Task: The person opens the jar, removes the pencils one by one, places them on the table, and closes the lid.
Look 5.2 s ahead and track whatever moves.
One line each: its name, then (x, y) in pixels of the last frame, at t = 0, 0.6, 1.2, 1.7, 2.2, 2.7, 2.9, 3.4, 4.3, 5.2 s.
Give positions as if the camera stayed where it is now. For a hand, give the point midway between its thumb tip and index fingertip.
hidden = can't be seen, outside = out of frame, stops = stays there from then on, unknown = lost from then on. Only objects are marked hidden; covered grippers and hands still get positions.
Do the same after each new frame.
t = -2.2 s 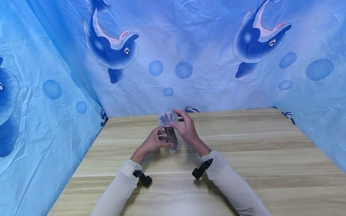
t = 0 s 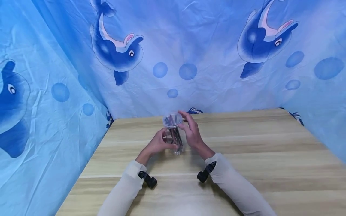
clear round plastic lid: (172, 119) (171, 120) (172, 120) (172, 119) (172, 119) (171, 119) (171, 119) (174, 117) (182, 130) (179, 167)
right hand: (176, 117) (171, 120) (169, 121) (171, 123) (170, 122) (170, 121) (171, 120) (173, 116) (181, 132) (179, 168)

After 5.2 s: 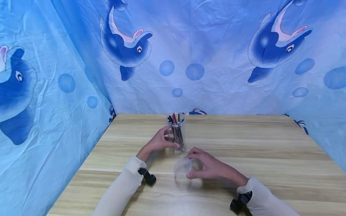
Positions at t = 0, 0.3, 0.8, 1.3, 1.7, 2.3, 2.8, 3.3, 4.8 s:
clear round plastic lid: (183, 168) (184, 169) (185, 174) stops
right hand: (182, 169) (183, 170) (185, 175) (186, 177) (186, 178) (185, 158) (185, 128) (176, 122) (174, 124)

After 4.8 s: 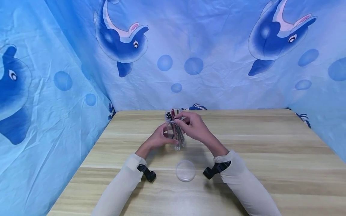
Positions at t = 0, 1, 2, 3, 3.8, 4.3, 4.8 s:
blue striped pencil: hidden (178, 120) (184, 112) (215, 96) (207, 122) (199, 139) (199, 149)
right hand: (172, 121) (180, 108) (193, 98) (231, 84) (205, 101) (194, 119) (194, 132)

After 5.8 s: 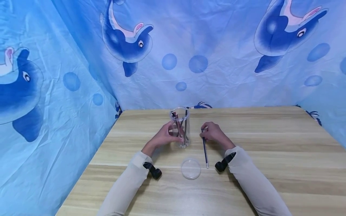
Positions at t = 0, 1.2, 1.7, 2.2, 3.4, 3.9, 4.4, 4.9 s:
right hand: (198, 133) (199, 129) (197, 109) (186, 107) (184, 111) (182, 112) (182, 111) (183, 109)

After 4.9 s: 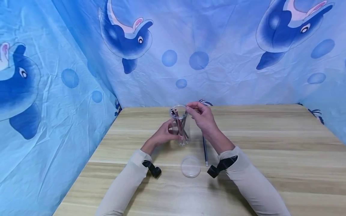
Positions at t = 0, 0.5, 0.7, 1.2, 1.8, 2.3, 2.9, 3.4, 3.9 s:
black striped pencil: (184, 123) (182, 120) (181, 117) (183, 112) (187, 110) (192, 106) (197, 103) (197, 104) (195, 106)
right hand: (183, 107) (184, 104) (184, 102) (187, 100) (196, 96) (203, 92) (218, 87) (219, 89) (212, 91)

